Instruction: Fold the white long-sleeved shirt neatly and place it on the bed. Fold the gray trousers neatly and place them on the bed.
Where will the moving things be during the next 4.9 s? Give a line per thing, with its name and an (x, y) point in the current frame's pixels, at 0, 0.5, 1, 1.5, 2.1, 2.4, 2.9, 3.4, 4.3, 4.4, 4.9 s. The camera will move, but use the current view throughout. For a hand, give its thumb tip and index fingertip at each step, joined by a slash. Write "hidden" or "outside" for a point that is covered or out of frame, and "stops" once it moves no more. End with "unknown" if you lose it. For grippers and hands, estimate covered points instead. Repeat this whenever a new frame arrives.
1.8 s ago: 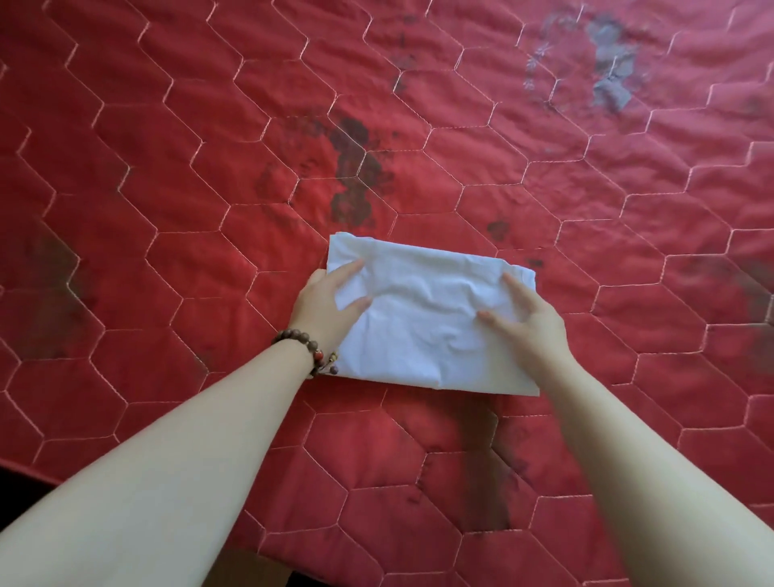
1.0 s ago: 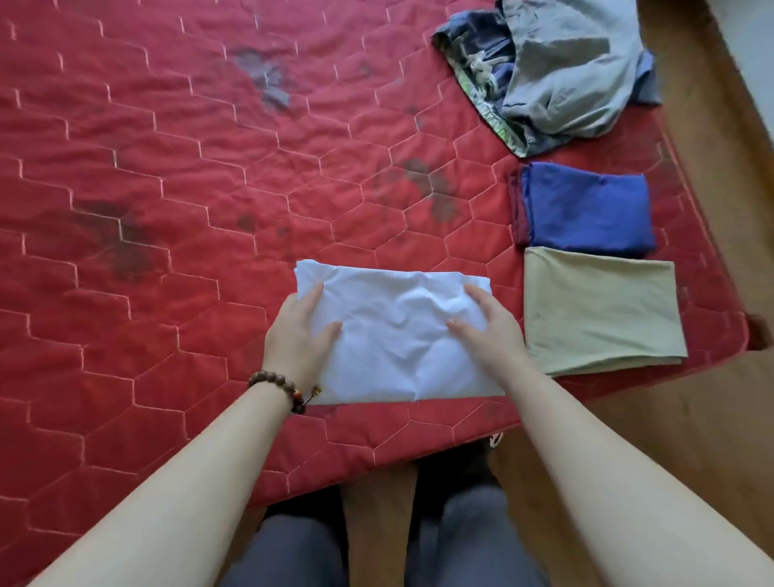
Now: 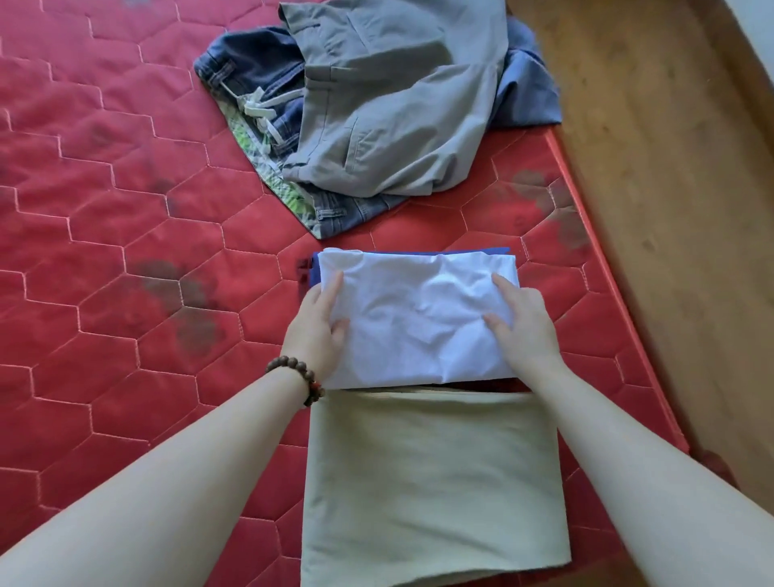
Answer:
gray trousers: (399, 85) (399, 85) (399, 85) (403, 89) (404, 11) outside hidden hidden hidden hidden hidden
left hand: (345, 320)/(341, 270) (398, 308)/(385, 268) (397, 322)/(387, 272) (397, 322)/(387, 272) (364, 270)/(335, 203) unknown
right hand: (485, 312)/(495, 276) (404, 315)/(406, 279) (440, 290)/(450, 271) (318, 197)/(323, 153) outside unknown

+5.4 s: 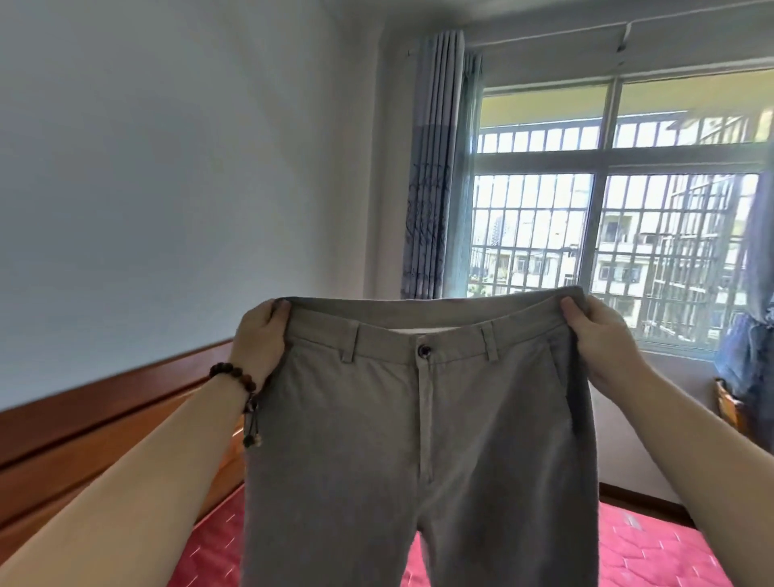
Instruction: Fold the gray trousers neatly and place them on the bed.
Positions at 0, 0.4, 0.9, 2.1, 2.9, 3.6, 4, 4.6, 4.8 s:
gray trousers: (423, 460) (434, 559) hidden hidden hidden hidden hidden hidden hidden
left hand: (285, 297)/(298, 307) (307, 341)/(318, 358) (437, 477)/(433, 486) outside outside outside outside outside outside
right hand: (562, 298)/(547, 300) (586, 336)/(588, 350) (458, 467)/(393, 534) (246, 460)/(284, 445) outside outside outside unknown

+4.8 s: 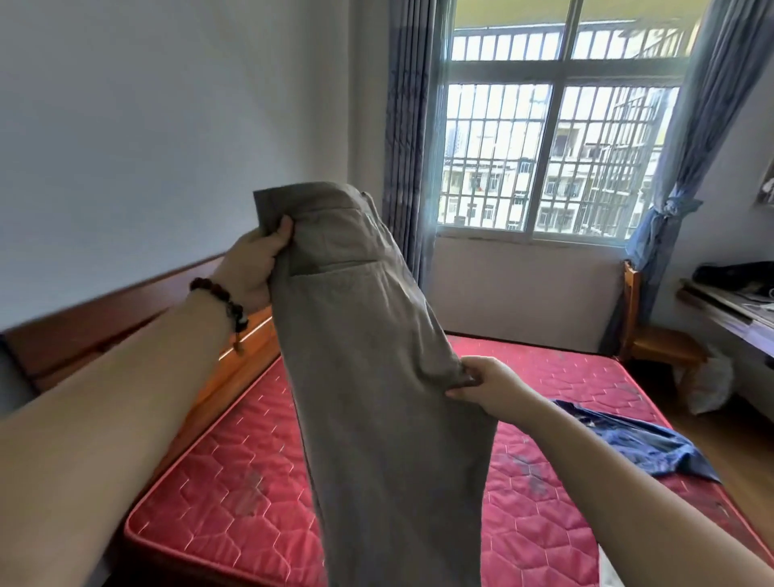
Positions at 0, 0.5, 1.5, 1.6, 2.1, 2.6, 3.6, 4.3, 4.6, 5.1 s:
gray trousers: (385, 411) (377, 451) (437, 437) (435, 440) (433, 468) (441, 513) (433, 519) stops
left hand: (295, 221)/(316, 224) (331, 273)/(348, 274) (427, 308)/(413, 320) (422, 315)/(411, 321) (408, 365)/(406, 360) (406, 418)/(397, 419) (424, 426)/(421, 413) (413, 486)/(414, 467) (404, 519)/(403, 495) outside/(387, 572)
right hand: (445, 396)/(449, 385) (430, 386)/(420, 372) (479, 331)/(486, 337) (473, 334)/(479, 340) (447, 373)/(450, 375) (446, 426)/(457, 418) (428, 427)/(432, 416) (417, 485)/(421, 473) (409, 518)/(415, 506) outside

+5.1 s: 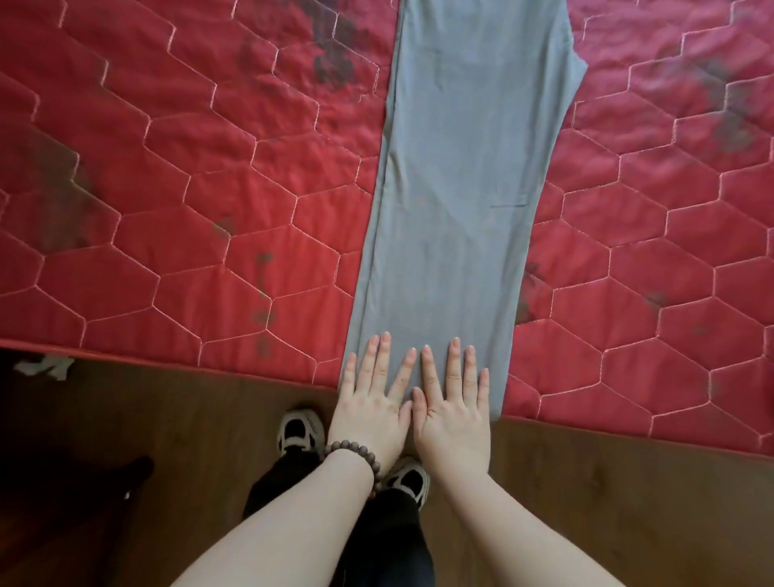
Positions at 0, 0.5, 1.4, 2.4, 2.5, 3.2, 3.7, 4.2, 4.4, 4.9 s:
gray trousers: (457, 182) (457, 182) (448, 187) (444, 213) (446, 221) (446, 219) (453, 201) (457, 189) (451, 193) (451, 193)
left hand: (410, 392)/(402, 344) (382, 374)/(371, 338) (339, 345)/(340, 363) (394, 150)/(384, 170) (385, 148)/(377, 165) (384, 69)/(380, 86) (400, 1)/(398, 15) outside outside (452, 21)/outside
right hand: (420, 391)/(433, 351) (469, 389)/(514, 348) (477, 396)/(482, 421) (514, 193)/(511, 198) (516, 192)/(513, 208) (532, 116)/(528, 126) (544, 83)/(542, 101) (557, 71)/(584, 70) (474, 57)/(479, 27) outside

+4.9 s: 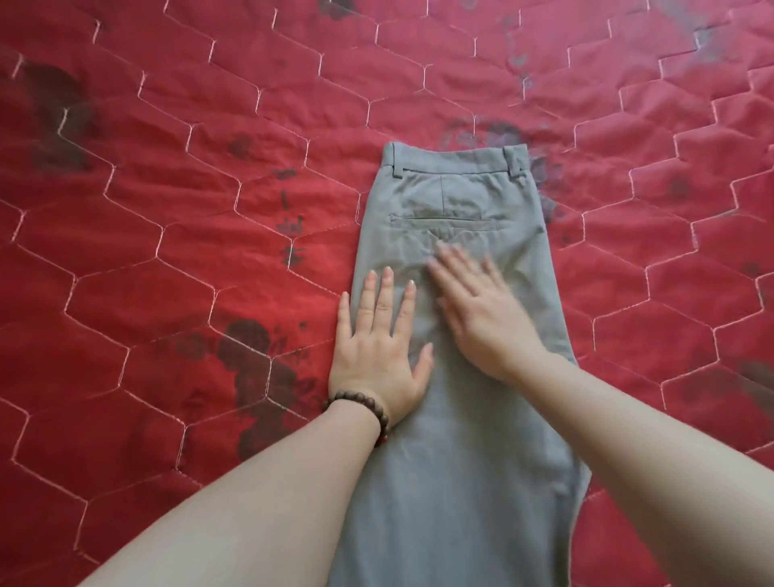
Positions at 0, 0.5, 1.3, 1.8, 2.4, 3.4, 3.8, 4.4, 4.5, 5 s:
gray trousers: (460, 405) (460, 405) (460, 405) (460, 405) (460, 405) (432, 490) (436, 405) (450, 423) (453, 416) (436, 398)
left hand: (426, 344)/(403, 284) (428, 351)/(401, 293) (405, 451)/(390, 389) outside outside outside outside outside outside outside
right hand: (440, 300)/(432, 260) (414, 292)/(403, 254) (514, 465)/(534, 414) outside outside outside outside outside outside outside

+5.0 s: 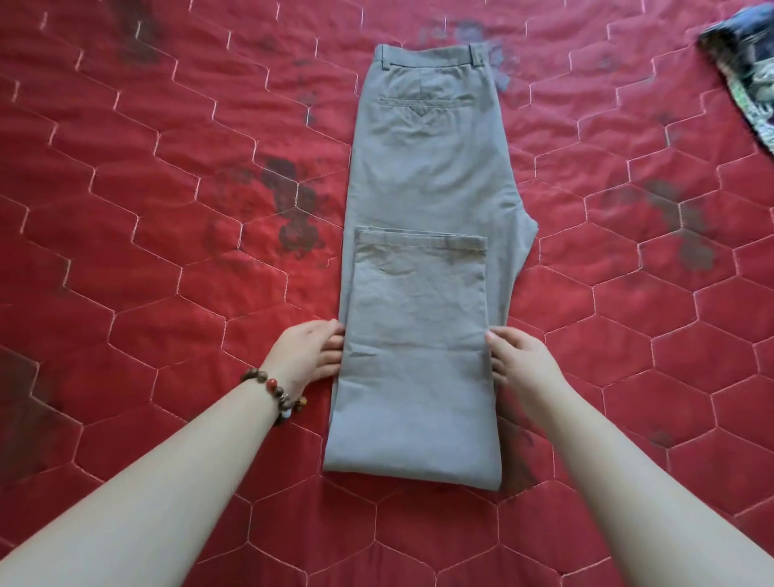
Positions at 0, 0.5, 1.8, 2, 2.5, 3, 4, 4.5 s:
left hand: (338, 322)/(350, 331) (339, 282)/(356, 297) (331, 422)/(330, 406) (398, 425)/(401, 390) (345, 417)/(328, 373) (413, 277)/(414, 233) (406, 349)/(396, 305) (400, 448)/(387, 394)
right hand: (484, 333)/(474, 333) (482, 285)/(472, 298) (477, 437)/(498, 419) (407, 420)/(412, 379) (456, 414)/(468, 375) (425, 274)/(429, 237) (409, 353)/(441, 311) (397, 443)/(414, 392)

